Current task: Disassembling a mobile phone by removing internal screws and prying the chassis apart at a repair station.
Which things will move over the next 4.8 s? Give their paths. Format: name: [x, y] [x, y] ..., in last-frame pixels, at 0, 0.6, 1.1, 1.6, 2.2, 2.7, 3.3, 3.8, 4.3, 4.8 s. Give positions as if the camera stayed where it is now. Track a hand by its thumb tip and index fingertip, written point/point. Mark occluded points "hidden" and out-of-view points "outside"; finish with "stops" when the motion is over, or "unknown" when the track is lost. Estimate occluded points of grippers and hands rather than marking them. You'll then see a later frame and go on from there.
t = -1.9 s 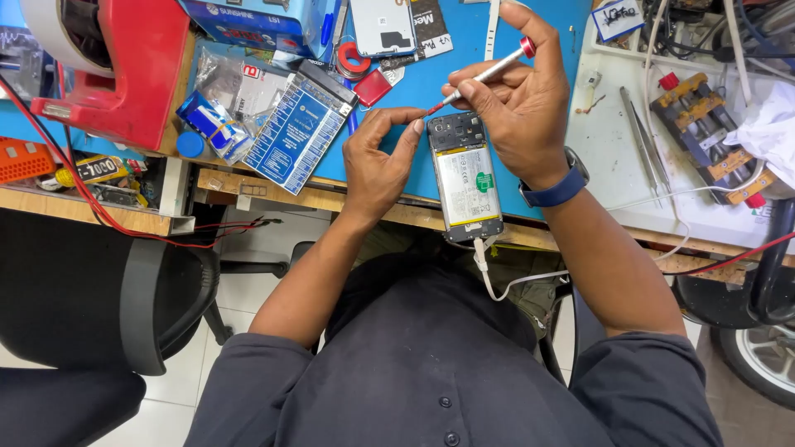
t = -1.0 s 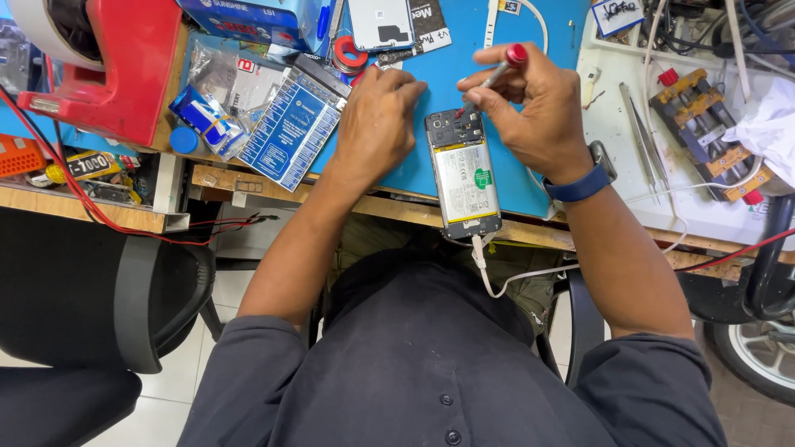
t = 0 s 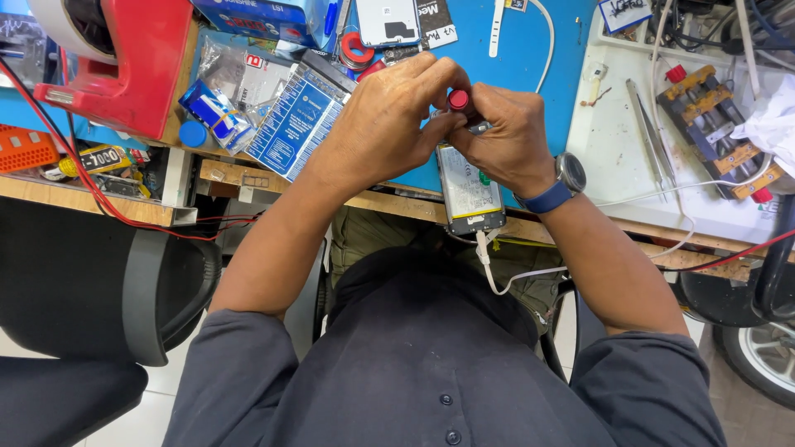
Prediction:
silver precision screwdriver with red cap: [457, 103] hidden hidden hidden [435, 97] hidden hidden hidden hidden hidden
left hand: [456, 115]/[456, 95] [465, 94]/[419, 105] [443, 108]/[448, 93] [449, 106]/[446, 89] [445, 93]/[430, 72] [437, 94]/[451, 88] [444, 82]/[418, 89] [450, 97]/[441, 64] [460, 71]/[452, 51] [469, 67]/[478, 54]
right hand: [455, 113]/[471, 126] [417, 149]/[429, 74] [441, 129]/[448, 92] [431, 131]/[446, 95] [458, 113]/[448, 101] [435, 123]/[447, 102] [438, 107]/[435, 38] [454, 112]/[443, 70] [451, 89]/[459, 63] [473, 88]/[487, 73]

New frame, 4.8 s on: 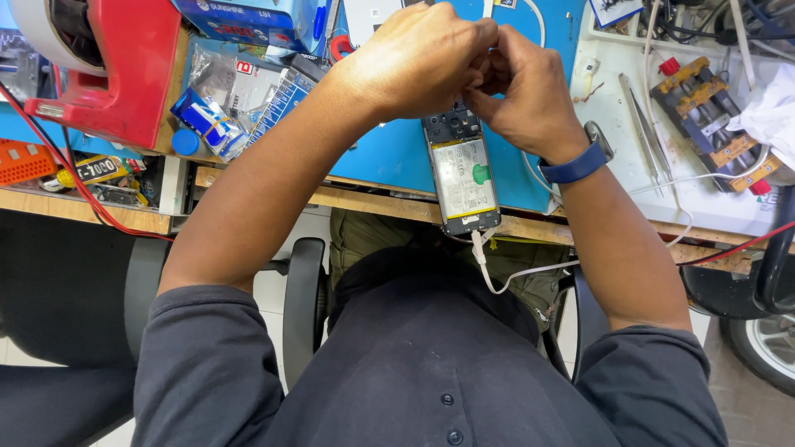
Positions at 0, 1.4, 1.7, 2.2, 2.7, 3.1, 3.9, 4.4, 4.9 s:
left hand: [459, 67]/[467, 54] [466, 59]/[463, 68] [493, 55]/[454, 67] [473, 57]/[459, 61] [487, 58]/[482, 61] [487, 70]/[504, 62] [496, 47]/[481, 75] [496, 63]/[482, 66] [497, 78]/[494, 58]
right hand: [463, 88]/[476, 73] [457, 90]/[472, 22] [476, 91]/[463, 32] [474, 85]/[472, 30] [495, 86]/[499, 69] [491, 89]/[500, 65] [504, 88]/[507, 74] [503, 81]/[501, 53] [495, 104]/[500, 77]

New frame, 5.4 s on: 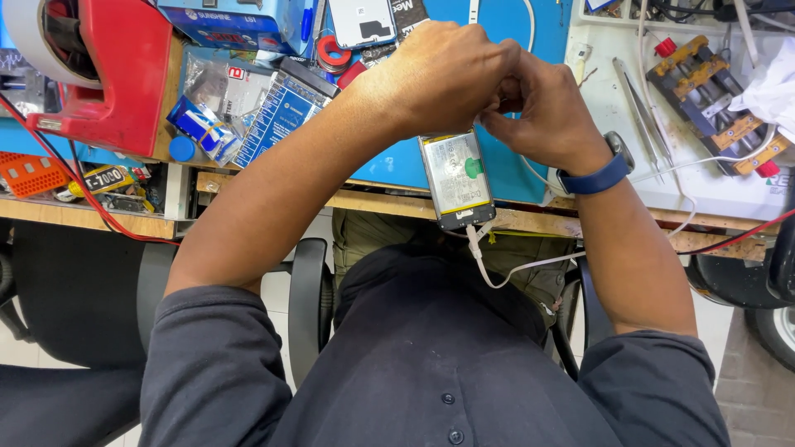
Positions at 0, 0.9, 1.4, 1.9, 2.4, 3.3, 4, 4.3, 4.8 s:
left hand: [479, 94]/[491, 70] [497, 105]/[491, 69] [481, 85]/[473, 90] [449, 100]/[446, 98] [443, 101]/[476, 94] [456, 93]/[462, 69] [463, 90]/[432, 87] [451, 80]/[417, 77] [359, 97]/[374, 87]
right hand: [486, 109]/[490, 93] [491, 108]/[487, 78] [478, 115]/[481, 84] [458, 116]/[458, 93] [458, 111]/[466, 92] [457, 116]/[456, 86] [444, 125]/[442, 86] [455, 131]/[454, 104] [469, 89]/[483, 89]

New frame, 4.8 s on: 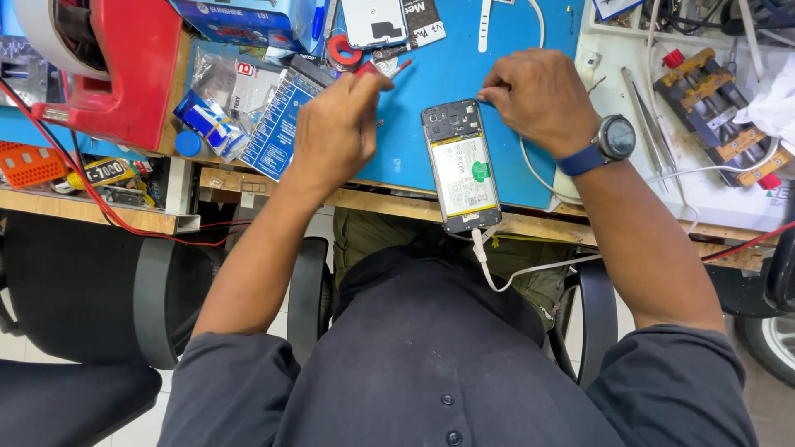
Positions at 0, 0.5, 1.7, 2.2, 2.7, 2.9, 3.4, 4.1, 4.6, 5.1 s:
silver precision screwdriver with red cap: [386, 79] [374, 95] [388, 102] hidden hidden hidden hidden [424, 74] [392, 91] [388, 102]
black motherboard cover plate: [451, 120] [451, 120] [451, 120] [451, 120] [451, 120] [451, 120] [451, 120] [451, 120] [451, 120] [432, 121]
left hand: [370, 98]/[385, 88] [366, 125]/[373, 123] [385, 97]/[383, 98] [405, 96]/[420, 96] [438, 101]/[449, 90] [458, 72]/[439, 86] [458, 92]/[448, 67] [435, 70]/[409, 65] [385, 100]/[377, 105] [366, 46]/[360, 22]
right hand: [478, 93]/[492, 93] [450, 142]/[436, 107] [458, 143]/[450, 77] [452, 144]/[446, 85] [463, 103]/[472, 102] [456, 95]/[445, 52] [455, 97]/[453, 69] [466, 134]/[448, 89] [450, 139]/[430, 91] [455, 128]/[437, 106]

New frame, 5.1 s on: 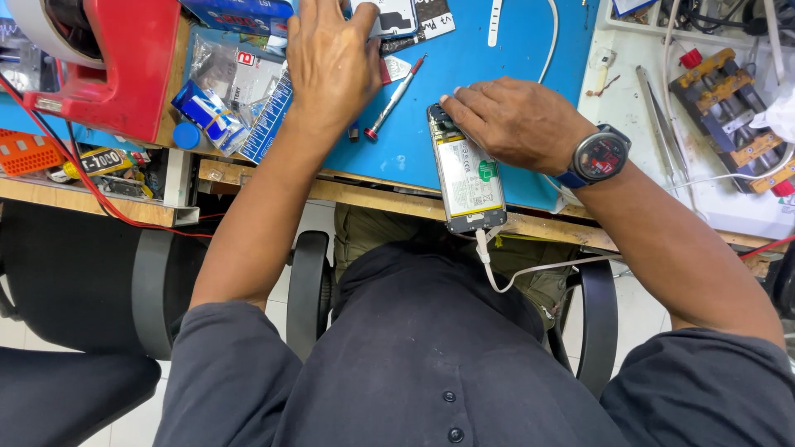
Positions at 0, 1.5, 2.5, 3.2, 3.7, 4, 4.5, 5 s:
silver phone back cover: [390, 15] [372, 173] [423, 172] [425, 175] [419, 169] [418, 169] [411, 163] [407, 160]
black motherboard cover plate: [441, 120] [469, 72] stops
left hand: [372, 37]/[367, 11] [378, 192]/[356, 137] [424, 187]/[401, 111] [426, 186]/[403, 111] [421, 183]/[401, 112] stops
right hand: [463, 125]/[445, 101] [413, 170]/[405, 128] [446, 179]/[436, 159] [469, 151]/[440, 156] [448, 194]/[445, 156] [438, 162]/[447, 158] [444, 152]/[450, 153] [446, 147]/[452, 149]

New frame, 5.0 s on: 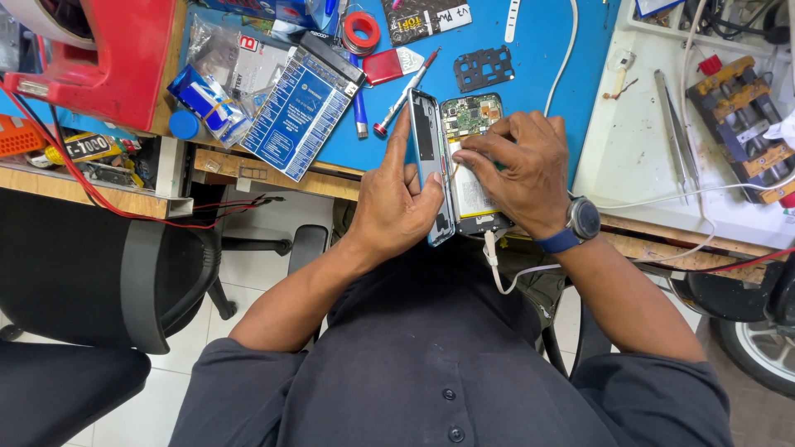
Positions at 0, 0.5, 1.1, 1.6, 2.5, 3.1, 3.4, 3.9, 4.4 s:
right hand: [458, 147]/[464, 149] [449, 155]/[457, 156] [453, 154]/[452, 152] [452, 153]/[458, 133] [457, 146]/[460, 134] [458, 147]/[456, 137] [454, 147]/[454, 143] [454, 146]/[457, 125] [454, 147]/[458, 126]

